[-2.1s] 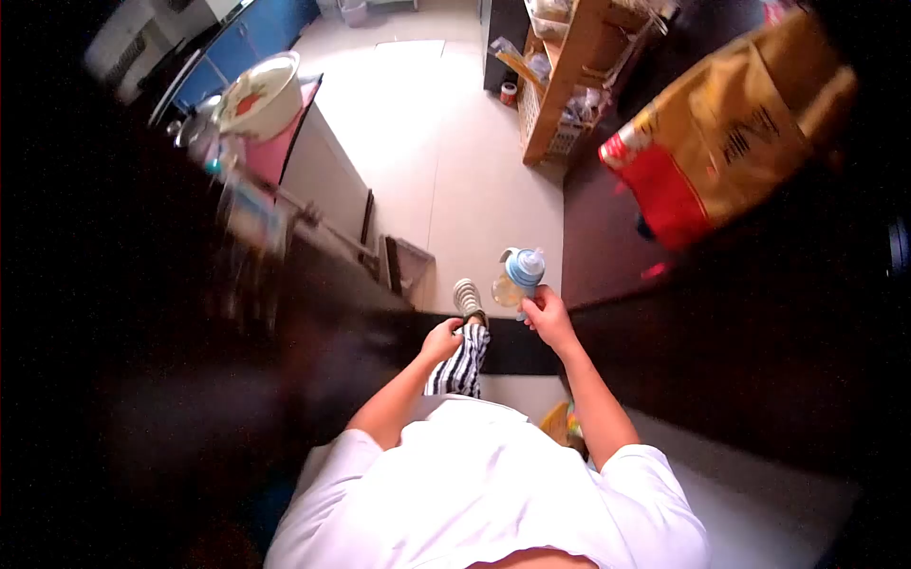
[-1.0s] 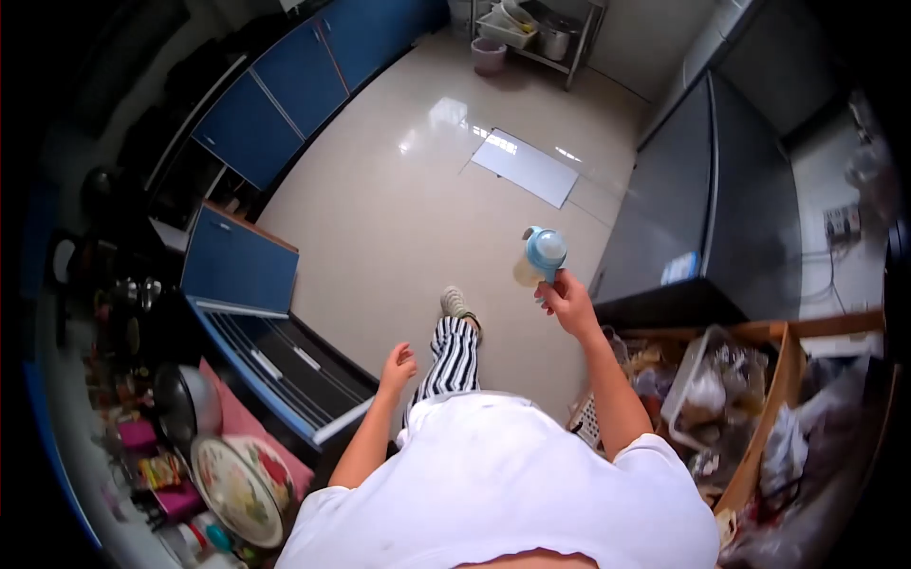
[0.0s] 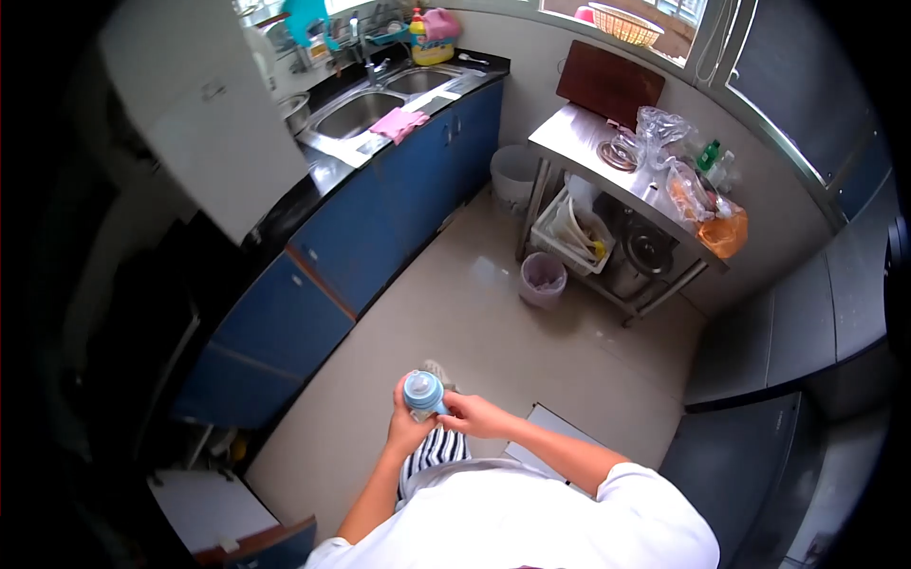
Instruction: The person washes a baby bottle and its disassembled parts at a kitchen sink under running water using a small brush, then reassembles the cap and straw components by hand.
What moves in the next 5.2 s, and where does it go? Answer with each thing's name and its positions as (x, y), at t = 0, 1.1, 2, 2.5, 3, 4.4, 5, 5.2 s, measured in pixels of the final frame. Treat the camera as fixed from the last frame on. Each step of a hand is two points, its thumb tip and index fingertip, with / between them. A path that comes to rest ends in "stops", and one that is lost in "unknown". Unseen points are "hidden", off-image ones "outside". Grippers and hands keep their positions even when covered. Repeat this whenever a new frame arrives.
clear baby bottle with blue handles: (423, 404) (372, 101) (370, 81) (368, 81) (369, 82) (362, 98) stops
blue bottle cap with nipple: (421, 388) (362, 122) (367, 99) (368, 97) (369, 98) (371, 109) (371, 97) (371, 94)
left hand: (442, 416)/(409, 376) (375, 127)/(356, 120) (379, 99)/(359, 99) (379, 98)/(360, 97) (379, 99)/(362, 99) (369, 107)/(365, 113) (375, 114)/(362, 107) (371, 115)/(356, 112)
right hand: (440, 419)/(444, 413) (426, 73)/(425, 75) (374, 62)/(377, 66) (377, 63)/(381, 66) (378, 64)/(383, 67) (367, 101)/(368, 109) (368, 93)/(374, 93) (368, 92)/(372, 90)

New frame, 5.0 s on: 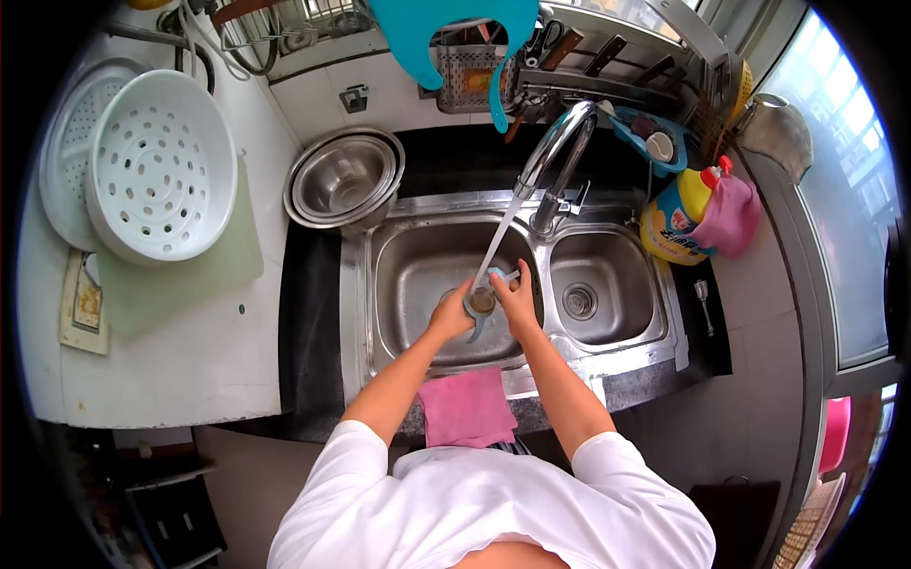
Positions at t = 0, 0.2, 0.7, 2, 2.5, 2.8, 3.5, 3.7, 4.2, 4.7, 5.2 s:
clear baby bottle with blue handles: (480, 304) (470, 303) (461, 318) (467, 325) (460, 346) stops
blue bottle cap with nipple: (498, 279) (499, 282) hidden (476, 302) (461, 308) (467, 309) (460, 302) (469, 304) (467, 302) (448, 283) (463, 288)
clear bottle straw: hidden hidden hidden hidden hidden hidden hidden hidden hidden (476, 300) (519, 305)
left hand: (476, 321)/(473, 279) (470, 316)/(458, 277) (466, 324)/(448, 296) (465, 344)/(457, 308) (465, 332)/(453, 289) (471, 325)/(462, 293) (474, 316)/(460, 288) (483, 315)/(470, 282) (476, 317)/(463, 285) (461, 288)/(449, 279) (454, 283)/(474, 286)
right hand: (493, 278)/(517, 263) (492, 281)/(513, 261) (477, 280)/(453, 293) (468, 304)/(501, 271) (450, 317)/(461, 295) (459, 310)/(463, 298) (462, 286)/(469, 291) (470, 281)/(476, 286) (468, 277)/(476, 280) (479, 275)/(478, 281) (468, 295)/(473, 293)

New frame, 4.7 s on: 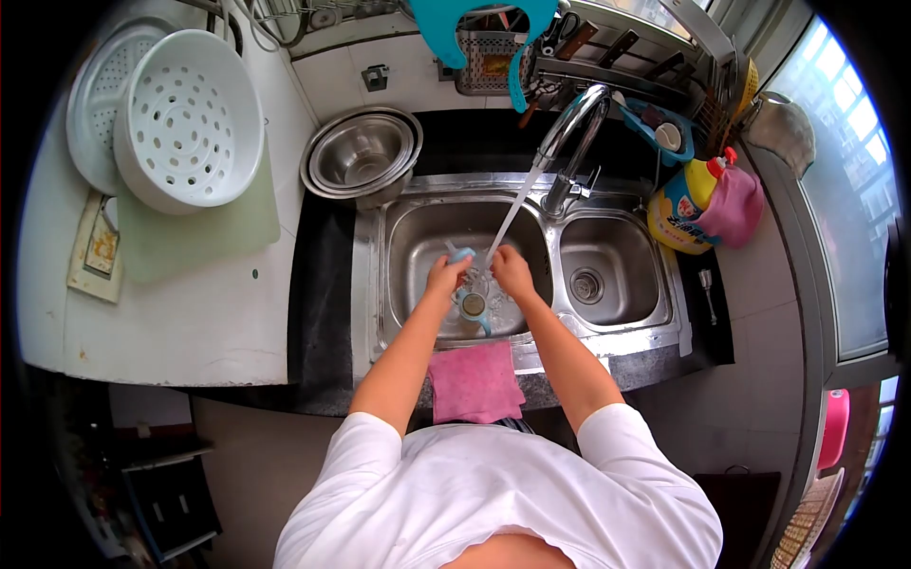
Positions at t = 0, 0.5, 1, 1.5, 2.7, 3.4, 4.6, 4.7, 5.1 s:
blue bottle cap with nipple: (461, 257) (476, 262) (475, 257) (469, 258) (465, 286) (471, 289) (483, 261) (478, 259) (480, 273)
clear bottle straw: (488, 275) (530, 281) hidden hidden hidden hidden (539, 282) stops
left hand: (474, 262)/(461, 255) (467, 257)/(486, 261) (470, 252)/(480, 252) (459, 254)/(469, 251) (457, 292)/(465, 285) (463, 293)/(472, 284) (471, 248)/(479, 249) (465, 255)/(475, 250) (472, 266)/(486, 261)
right hand: (492, 250)/(491, 257) (481, 269)/(485, 268) (485, 261)/(488, 260) (474, 254)/(482, 261) (485, 242)/(486, 242) (487, 244)/(487, 253) (486, 260)/(492, 266) (484, 267)/(493, 273) (479, 258)/(483, 262)

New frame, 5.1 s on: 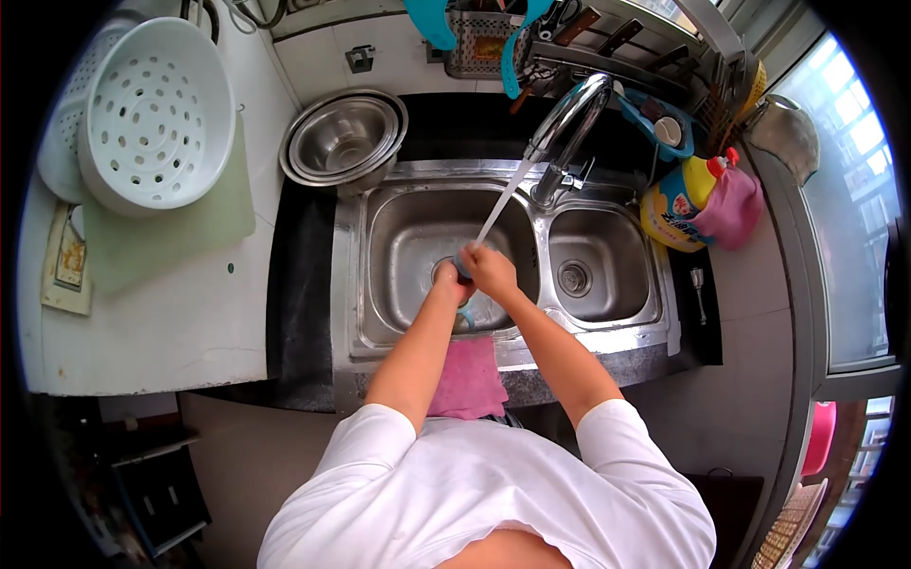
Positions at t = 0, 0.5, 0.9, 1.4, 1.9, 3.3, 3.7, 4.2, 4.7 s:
blue bottle cap with nipple: (464, 265) (466, 254) (471, 253) (468, 255) (482, 255) (449, 259) (431, 255) (451, 286) (466, 288)
clear bottle straw: (528, 281) (528, 282) hidden hidden hidden (466, 240) (459, 252) hidden hidden
left hand: (456, 257)/(471, 252) (460, 250)/(470, 245) (464, 248)/(475, 246) (457, 251)/(470, 250) (474, 243)/(471, 242) (454, 230)/(456, 231) (432, 228)/(435, 234) (456, 279)/(461, 284) (469, 263)/(479, 272)
right hand: (463, 251)/(467, 254) (471, 253)/(472, 254) (477, 256)/(478, 256) (473, 258)/(476, 259) (481, 260)/(476, 260) (467, 240)/(474, 254) (476, 257)/(475, 262) (469, 223)/(461, 234) (475, 225)/(470, 234)

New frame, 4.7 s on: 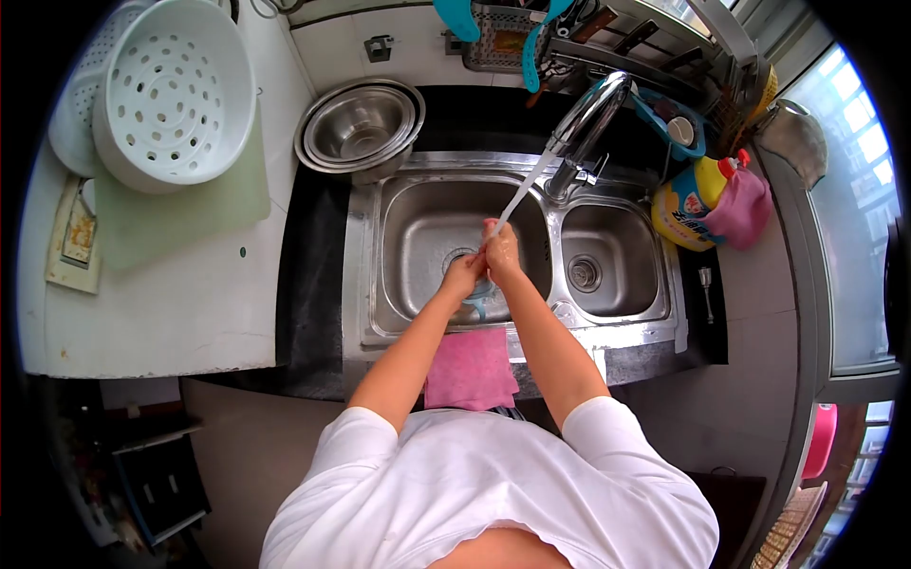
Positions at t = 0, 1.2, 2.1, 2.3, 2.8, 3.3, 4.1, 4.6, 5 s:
clear baby bottle with blue handles: (475, 299) (475, 299) (475, 299) (475, 299) (475, 299) (475, 299) (475, 299) (477, 289) (474, 264)
blue bottle cap with nipple: (480, 279) (490, 254) (452, 249) (451, 251) (454, 247) (460, 246) (502, 251) (445, 232) (418, 231)
left hand: (484, 254)/(493, 263) (482, 232)/(493, 235) (430, 239)/(454, 236) (429, 238)/(455, 236) (436, 237)/(465, 233) (443, 236)/(471, 234) (502, 234)/(499, 236) (434, 208)/(443, 214) (398, 208)/(411, 217)
right hand: (491, 216)/(485, 225) (510, 239)/(510, 235) (455, 257)/(459, 251) (453, 258)/(456, 252) (457, 254)/(461, 251) (463, 255)/(463, 252) (520, 248)/(511, 243) (477, 287)/(482, 255) (471, 280)/(478, 249)

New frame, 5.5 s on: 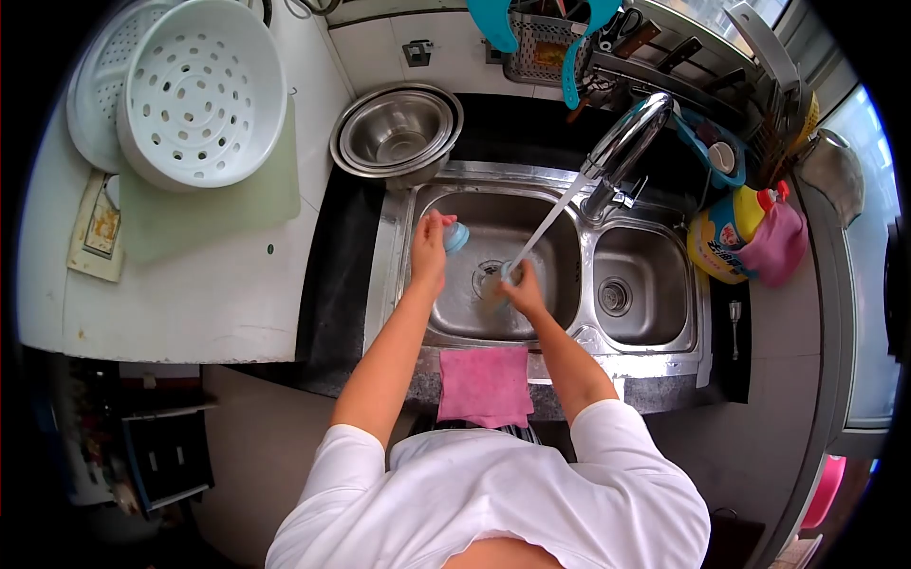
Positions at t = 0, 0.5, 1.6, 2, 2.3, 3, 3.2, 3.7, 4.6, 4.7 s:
clear baby bottle with blue handles: (503, 283) (490, 291) (515, 253) (515, 257) (504, 267) (510, 279) (506, 279) (491, 258) (503, 260) (503, 261)
blue bottle cap with nipple: (454, 236) (443, 227) (475, 300) (482, 299) (480, 301) (487, 303) (483, 305) (467, 305) (464, 297) (463, 293)
clear bottle straw: hidden (462, 252) hidden hidden hidden hidden hidden hidden (431, 278) hidden
yellow sponge bottle brush: hidden hidden hidden hidden hidden hidden hidden (554, 215) (552, 239) (547, 246)
left hand: (433, 212)/(448, 223) (417, 203)/(435, 214) (513, 288)/(517, 247) (511, 279)/(509, 243) (507, 284)/(506, 249) (518, 295)/(519, 261) (514, 296)/(516, 264) (492, 283)/(481, 248) (500, 285)/(494, 250) (497, 285)/(495, 249)
right hand: (499, 283)/(518, 257) (510, 274)/(492, 276) (510, 260)/(538, 220) (598, 321)/(609, 312) unknown

